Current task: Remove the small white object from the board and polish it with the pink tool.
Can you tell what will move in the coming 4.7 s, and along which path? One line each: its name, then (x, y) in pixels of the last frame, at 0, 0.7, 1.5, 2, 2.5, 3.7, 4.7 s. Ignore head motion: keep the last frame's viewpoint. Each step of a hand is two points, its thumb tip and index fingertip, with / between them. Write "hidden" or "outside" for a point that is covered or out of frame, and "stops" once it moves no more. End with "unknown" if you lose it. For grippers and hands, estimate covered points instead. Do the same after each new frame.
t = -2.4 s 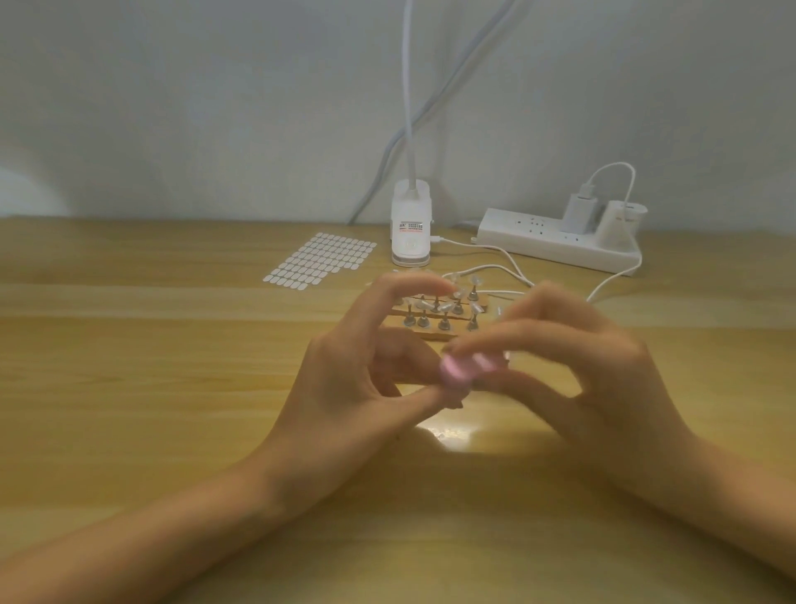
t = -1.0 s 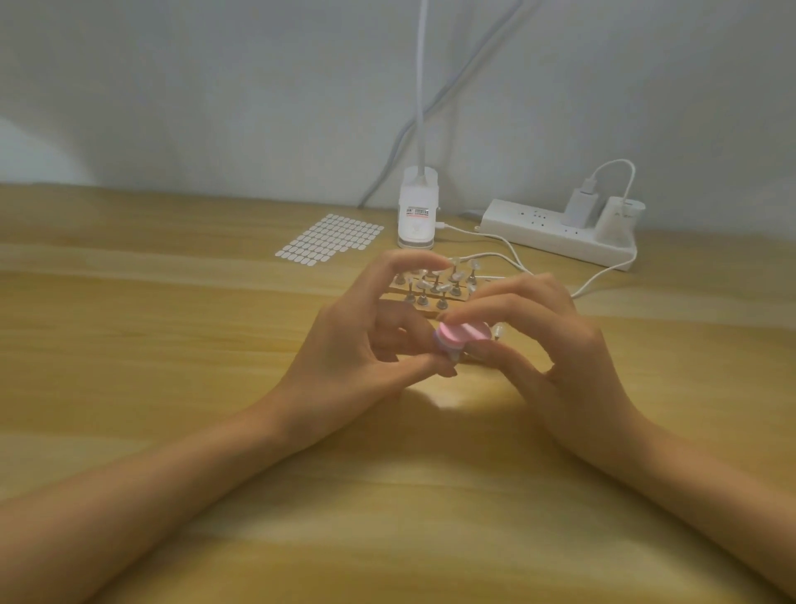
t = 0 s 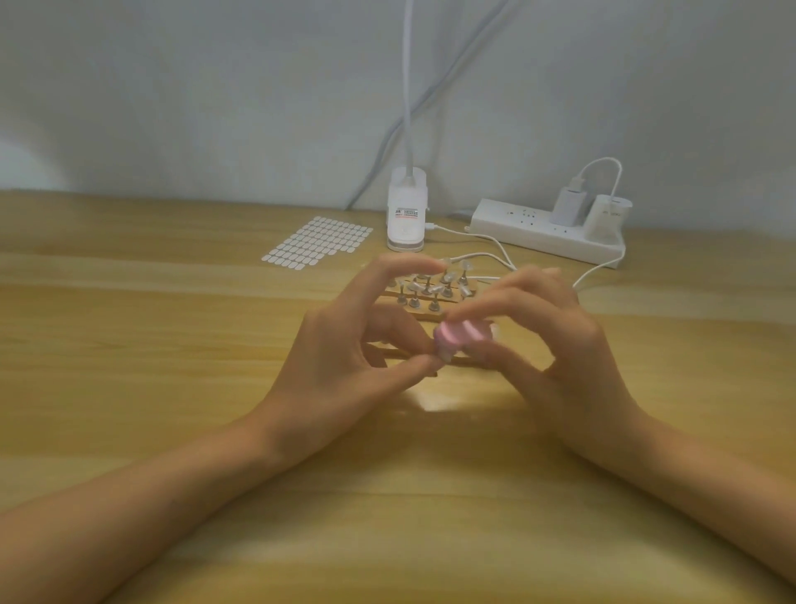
pink oval nail buffer: (461, 334) (456, 363) (467, 329) (466, 332) (455, 355) (490, 313) (483, 293)
white nail tip on metal stand: (444, 356) (443, 355) (443, 353) (443, 358) hidden (423, 318) (415, 326)
left hand: (462, 352)/(444, 262) (468, 352)/(451, 267) (449, 352)/(443, 263) (453, 355)/(448, 262) (463, 365)/(457, 252) (434, 321)/(418, 229) (429, 339)/(430, 279)
right hand: (460, 340)/(447, 318) (456, 350)/(441, 332) (460, 342)/(451, 312) (456, 343)/(450, 316) (454, 351)/(442, 332) (486, 312)/(485, 269) (505, 293)/(488, 266)

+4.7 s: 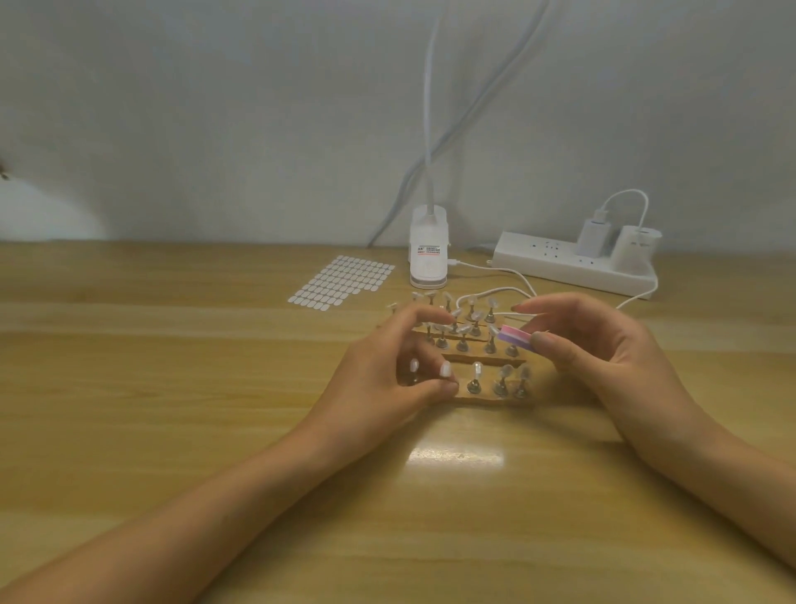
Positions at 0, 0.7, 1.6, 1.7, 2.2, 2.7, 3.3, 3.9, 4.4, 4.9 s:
pink oval nail buffer: (515, 336) (517, 339) (526, 330) (531, 327) (498, 395) (496, 404) (480, 438) (507, 395) (511, 392) (499, 428)
white nail tip on metal stand: (475, 379) (475, 379) (474, 376) (470, 369) (477, 415) hidden hidden (496, 426) stops
left hand: (460, 383)/(459, 321) (446, 386)/(448, 322) (471, 377)/(499, 291) (472, 366)/(470, 273) (484, 411)/(467, 302) (478, 413)/(468, 327) (493, 415)/(458, 353) (491, 417)/(450, 364) (489, 418)/(444, 361) (504, 425)/(447, 362)
right hand: (540, 337)/(519, 308) (535, 339)/(519, 312) (544, 329)/(527, 310) (549, 328)/(536, 309) (506, 399)/(493, 371) (499, 412)/(485, 386) (493, 421)/(478, 401) (505, 406)/(491, 377) (510, 391)/(500, 364) (503, 416)/(493, 388)

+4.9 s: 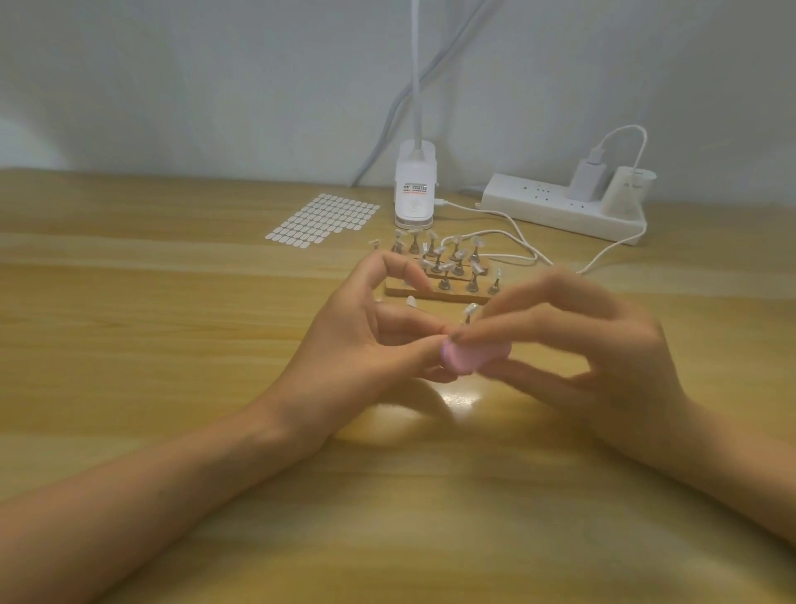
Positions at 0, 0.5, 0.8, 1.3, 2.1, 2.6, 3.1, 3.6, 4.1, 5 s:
pink oval nail buffer: (474, 355) (483, 331) (492, 323) (466, 369) (495, 322) (473, 364) (512, 300) (470, 355) (467, 353) (467, 344)
white nail tip on metal stand: (467, 346) (468, 344) (468, 343) (470, 343) (472, 343) (463, 336) (454, 328) hidden hidden hidden
left hand: (479, 350)/(425, 291) (464, 343)/(424, 292) (464, 344)/(426, 295) (463, 346)/(425, 297) (473, 353)/(424, 298) (476, 365)/(420, 301) (479, 339)/(441, 276) (489, 346)/(448, 275) (490, 349)/(447, 285) (486, 351)/(451, 290)
right hand: (479, 344)/(470, 316) (482, 339)/(473, 311) (482, 335)/(480, 305) (478, 349)/(469, 320) (490, 332)/(481, 300) (485, 341)/(474, 319) (508, 307)/(505, 272) (479, 344)/(468, 318) (470, 348)/(462, 314) (474, 338)/(464, 313)

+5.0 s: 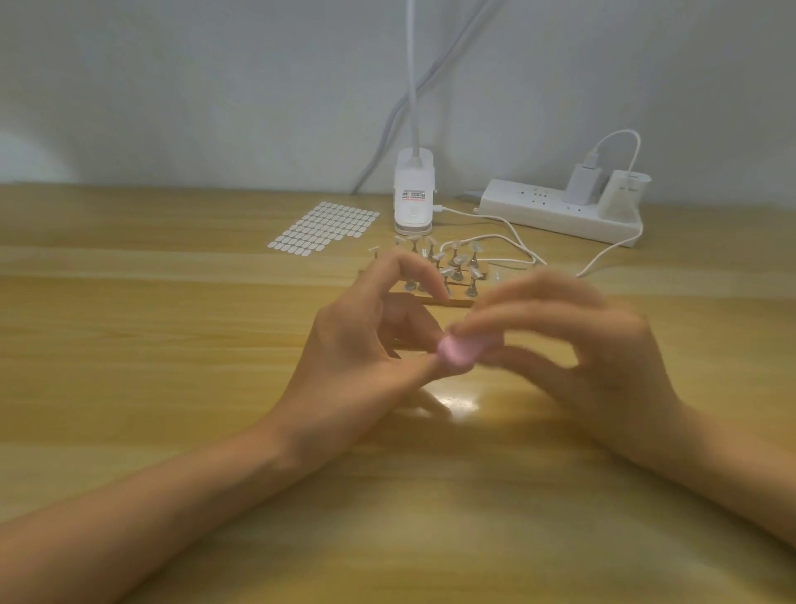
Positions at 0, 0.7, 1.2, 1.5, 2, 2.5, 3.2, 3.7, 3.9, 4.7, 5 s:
pink oval nail buffer: (466, 349) (467, 344) (479, 317) (481, 326) (487, 316) (482, 322) (483, 324) (485, 326) (485, 321) (469, 339) (494, 303)
left hand: (485, 355)/(450, 296) (486, 353)/(450, 296) (481, 353)/(446, 295) (478, 358)/(447, 295) (475, 343)/(447, 270) (481, 337)/(440, 260) (477, 339)/(422, 289) (480, 338)/(427, 295) (479, 337)/(426, 298) (477, 337)/(418, 310) (483, 337)/(418, 312)
right hand: (473, 343)/(462, 318) (471, 343)/(458, 316) (480, 328)/(467, 298) (481, 324)/(471, 298) (494, 321)/(487, 280) (483, 327)/(477, 300) (482, 336)/(475, 308) (481, 338)/(472, 307) (481, 339)/(472, 306) (479, 334)/(469, 305) (496, 313)/(491, 282)

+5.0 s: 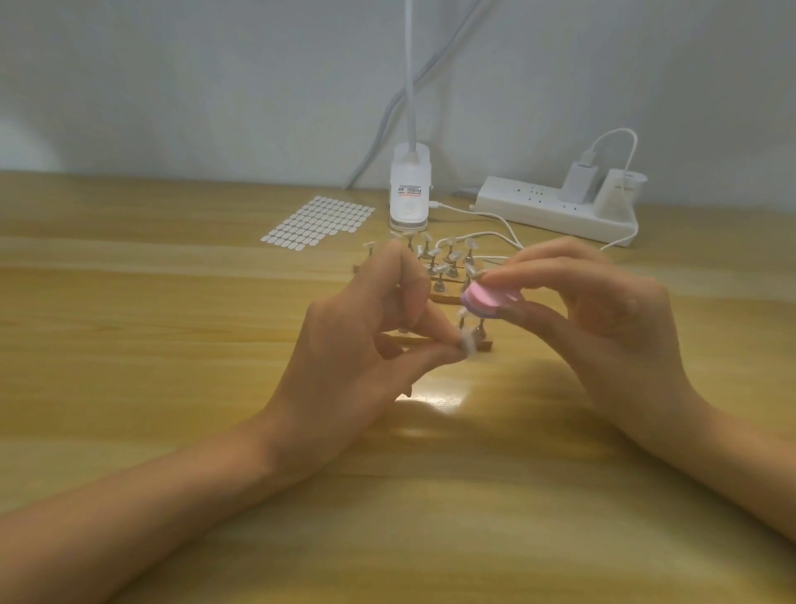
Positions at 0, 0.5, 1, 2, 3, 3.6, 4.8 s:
pink oval nail buffer: (489, 300) (473, 327) (455, 358) (470, 330) (471, 336) (495, 296) (474, 339)
white nail tip on metal stand: (466, 342) (467, 351) hidden hidden hidden (448, 326) hidden
left hand: (477, 334)/(412, 308) (467, 334)/(408, 307) (473, 340)/(413, 311) (471, 339)/(416, 305) (471, 340)/(414, 304) (462, 321)/(430, 277) (473, 339)/(433, 285)
right hand: (491, 310)/(486, 278) (473, 331)/(465, 298) (467, 336)/(457, 306) (471, 339)/(459, 308) (473, 337)/(460, 310) (503, 307)/(496, 272) (476, 332)/(469, 309)

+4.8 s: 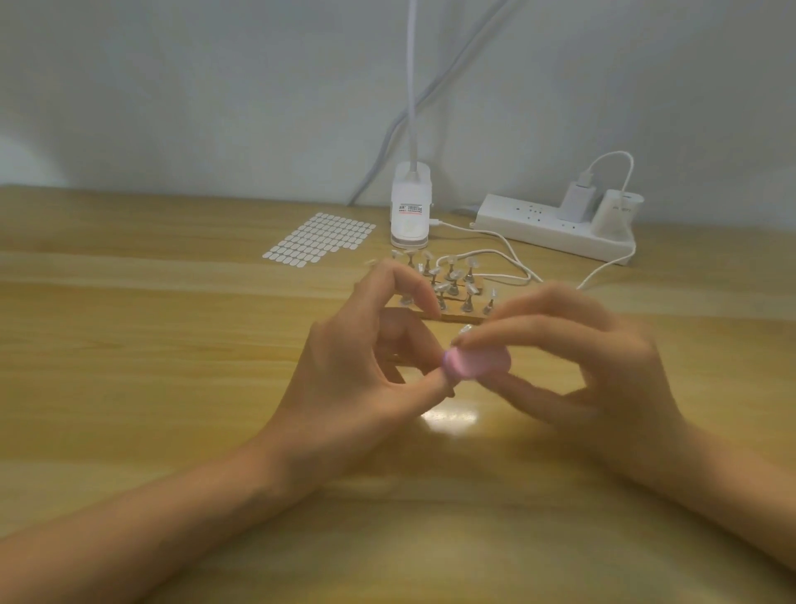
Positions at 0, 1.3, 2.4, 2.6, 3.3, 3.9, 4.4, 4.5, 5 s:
pink oval nail buffer: (476, 361) (501, 334) (508, 332) (490, 343) (485, 361) (505, 330) (504, 328) (504, 329) (512, 307)
white nail tip on metal stand: hidden (461, 367) (461, 369) (459, 370) (469, 387) (420, 284) (438, 335) stops
left hand: (476, 362)/(436, 308) (453, 374)/(460, 282) (467, 370)/(465, 292) (468, 364)/(464, 286) (461, 386)/(469, 294) (441, 277)/(415, 189) (443, 335)/(461, 259) (444, 338)/(454, 262) (467, 345)/(483, 268)
right hand: (478, 353)/(471, 330) (494, 344)/(487, 317) (499, 336)/(500, 310) (490, 342)/(483, 322) (482, 362)/(477, 335) (499, 337)/(494, 313) (502, 337)/(495, 311) (503, 336)/(495, 310) (512, 318)/(505, 300)

